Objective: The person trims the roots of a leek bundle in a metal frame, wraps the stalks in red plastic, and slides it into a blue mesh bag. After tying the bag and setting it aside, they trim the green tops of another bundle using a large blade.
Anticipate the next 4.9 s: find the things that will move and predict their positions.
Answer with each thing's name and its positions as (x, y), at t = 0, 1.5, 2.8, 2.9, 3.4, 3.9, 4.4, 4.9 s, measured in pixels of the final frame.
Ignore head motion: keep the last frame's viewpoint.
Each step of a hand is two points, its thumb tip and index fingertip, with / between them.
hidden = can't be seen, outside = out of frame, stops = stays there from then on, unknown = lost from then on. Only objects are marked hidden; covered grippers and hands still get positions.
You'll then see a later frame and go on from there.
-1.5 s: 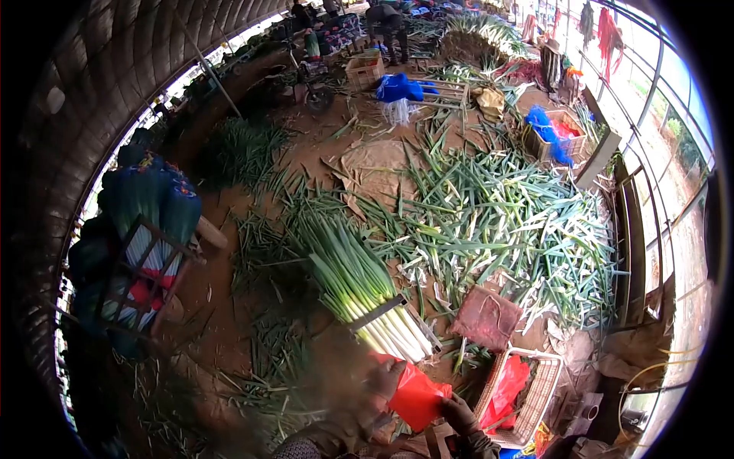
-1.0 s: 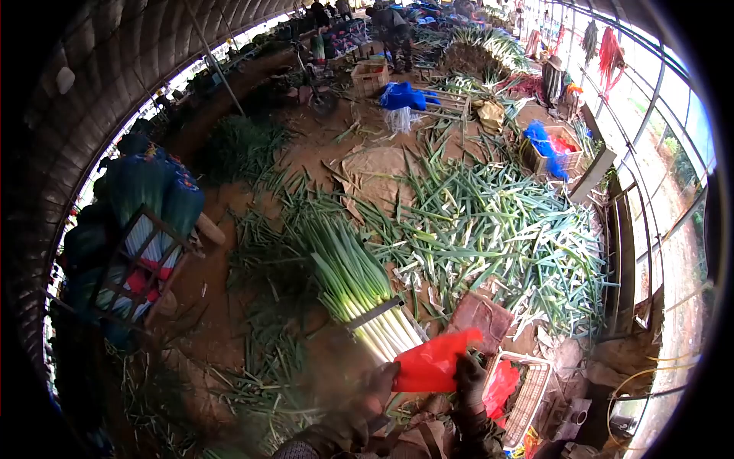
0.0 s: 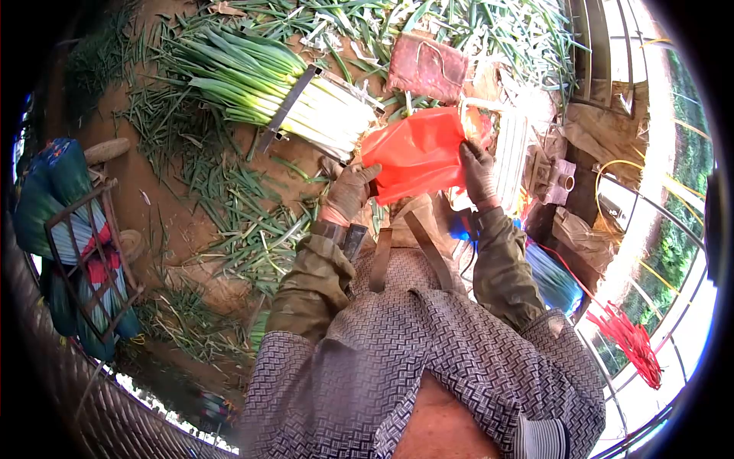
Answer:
red plastic bag: (417, 154) (420, 164) (433, 213) (437, 211) (420, 163) (394, 162) (394, 150) (395, 167)
left hand: (378, 163)/(386, 159) (409, 191)/(414, 175) (405, 201)/(405, 196) (406, 202)/(406, 196) (366, 188)/(365, 183) (303, 142)/(312, 134) (317, 154)/(308, 146) (342, 190)/(337, 191)
right hand: (460, 146)/(458, 136) (441, 169)/(439, 166) (419, 201)/(420, 190) (442, 180)/(446, 170) (446, 162)/(487, 116) (431, 187)/(444, 145) (428, 154)/(437, 131) (447, 141)/(449, 131)

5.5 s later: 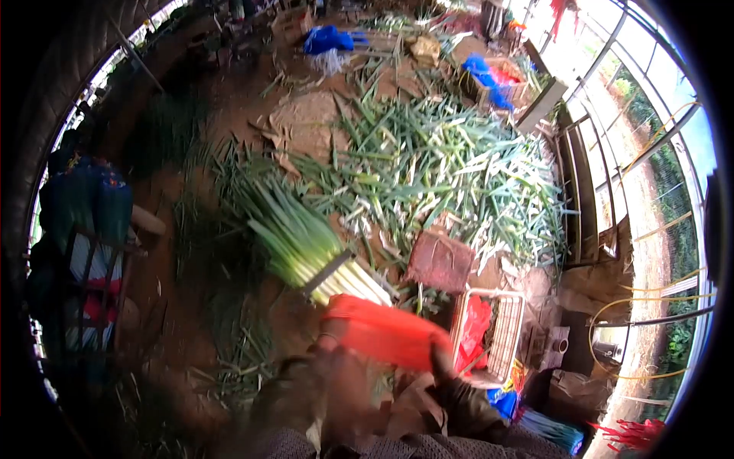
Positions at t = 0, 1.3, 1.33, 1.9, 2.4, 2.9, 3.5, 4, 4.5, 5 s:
red plastic bag: (385, 333) (351, 284) (342, 281) (339, 248) (337, 245) (338, 238) (339, 245) (343, 248) (344, 244) (339, 239)
metal end plate with arm: hidden hidden hidden (388, 321) (388, 349) (401, 355) (417, 314) (446, 239) (446, 252) (449, 269)
left hand: (359, 316)/(360, 312) (330, 304)/(334, 306) (324, 293)/(328, 295) (329, 259)/(322, 253) (330, 255)/(324, 248) (322, 259)/(314, 253) (323, 265)/(316, 256) (326, 268)/(320, 258) (325, 266)/(320, 256) (325, 259)/(318, 253)
right hand: (432, 337)/(428, 329) (370, 278)/(362, 280) (372, 265)/(360, 270) (393, 324)/(389, 326) (387, 330)/(381, 332) (406, 342)/(396, 341) (435, 315)/(424, 311) (469, 233)/(467, 229) (448, 246)/(454, 246) (468, 269)/(472, 262)

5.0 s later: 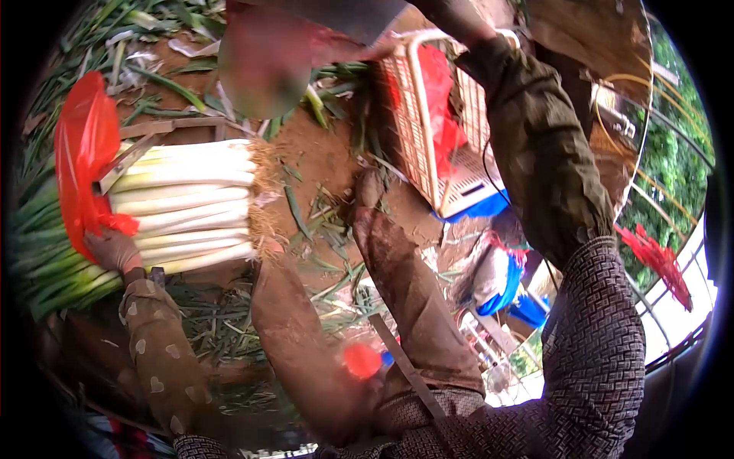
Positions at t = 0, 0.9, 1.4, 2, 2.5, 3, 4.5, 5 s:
red plastic bag: (87, 161) (248, 264) (322, 276) (357, 264) (352, 259) (385, 285) (307, 272) (306, 215)
metal end plate with arm: (338, 14) outside stops
left hand: (98, 222)/(86, 224) (316, 284)/(297, 287) (353, 304)/(341, 304) (383, 298)/(368, 291) (396, 311)/(391, 307) (397, 345)/(393, 342) (292, 312)/(270, 299) (290, 240)/(281, 235)
right hand: outside (462, 236)/(462, 236) (486, 205)/(490, 205) (492, 206)/(492, 208) (481, 238)/(477, 232) (407, 283)/(405, 275) (386, 238)/(371, 235) (307, 162)/(294, 155)

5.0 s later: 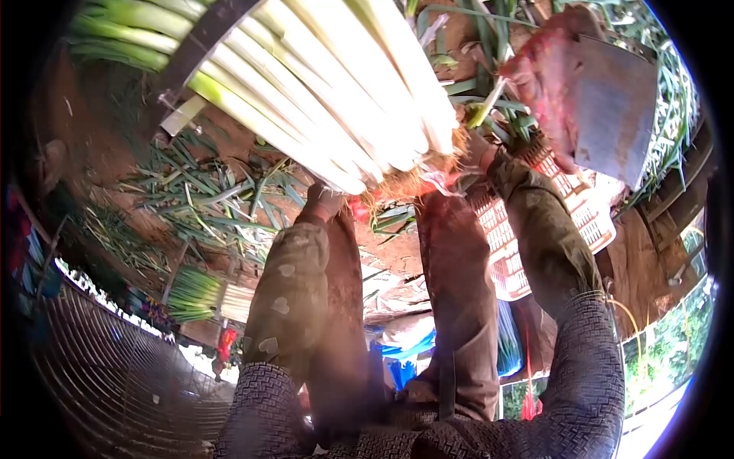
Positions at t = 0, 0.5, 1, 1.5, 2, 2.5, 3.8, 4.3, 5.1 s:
red plastic bag: (396, 195) (367, 197) (330, 199) (329, 193) (374, 202) (365, 204) (368, 169) (392, 164) (393, 169)
left hand: (348, 192)/(342, 179) (344, 145)/(338, 140) (325, 166)/(319, 154) (354, 204)/(329, 207) (361, 183)/(352, 196) (348, 179)/(351, 192) (239, 151)/(243, 144) (314, 140)/(316, 131) (315, 134)/(303, 118)
right hand: (449, 166)/(443, 146) (415, 86)/(411, 79) (438, 107)/(418, 92) (469, 151)/(452, 129) (457, 169)/(457, 140) (437, 163)/(455, 154) (460, 45)/(455, 45) (421, 84)/(435, 89) (417, 63)/(407, 51)

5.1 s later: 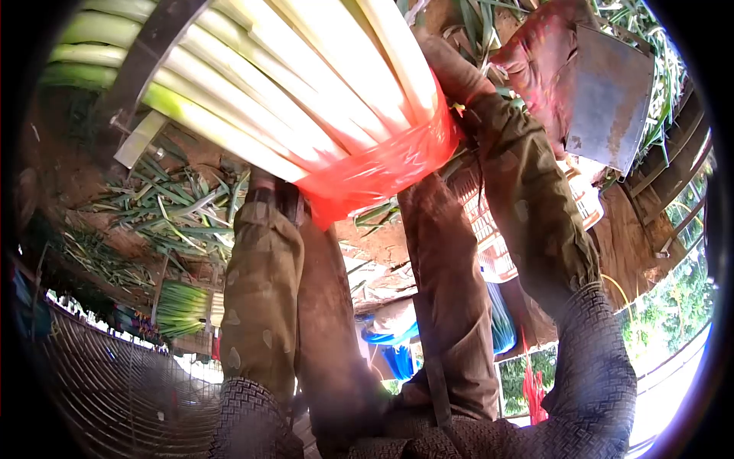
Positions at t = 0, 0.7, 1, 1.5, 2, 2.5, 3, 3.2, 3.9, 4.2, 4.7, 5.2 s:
red plastic bag: (378, 166) (370, 142) stops
blue mesh bag: hidden hidden hidden hidden hidden hidden hidden (480, 293) (497, 348) (499, 366) (492, 388) outside
stack of blue mesh bags: hidden hidden (466, 266) (466, 266) (467, 265) (477, 284) (454, 267) (457, 272) (464, 269) stops
left hand: (290, 135)/(276, 118) (327, 230)/(280, 189) (327, 317)/(316, 300) (398, 328)/(394, 315) (413, 329)/(407, 322) (483, 321)/(484, 310) (469, 309)/(465, 303) (471, 313)/(466, 305) (493, 356)/(491, 352) (510, 400)/(510, 399) (490, 406)/(491, 404) outside
right hand: (403, 52)/(390, 39) (580, 206)/(567, 177) (501, 328)/(490, 326) (450, 334)/(451, 328) (469, 286)/(471, 283) (469, 325)/(471, 323) (472, 284)/(468, 277) (477, 292)/(473, 289) (483, 364)/(486, 361) (459, 360)/(461, 353) (478, 387)/(487, 375) (474, 452)/(476, 451)

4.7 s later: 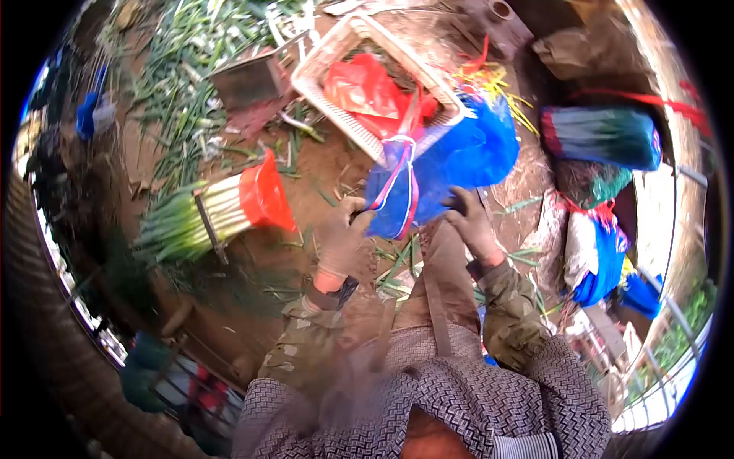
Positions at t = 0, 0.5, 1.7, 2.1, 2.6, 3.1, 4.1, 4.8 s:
blue mesh bag: (411, 193) (258, 285) (235, 324) (240, 320) (233, 306) (218, 287) (269, 247) (253, 208)
left hand: (368, 213)/(366, 209) (242, 301)/(235, 295) (212, 337)/(209, 331) (208, 319)/(208, 317) (232, 328)/(221, 320) (198, 312)/(197, 307) (246, 312)/(255, 302) (234, 261)/(235, 253)
right hand: (445, 212)/(452, 188) (283, 266)/(278, 261) (241, 282)/(239, 279) (260, 342)/(261, 332) (243, 292)/(237, 287) (266, 243)/(271, 235) (292, 126)/(288, 131) (273, 125)/(274, 122)

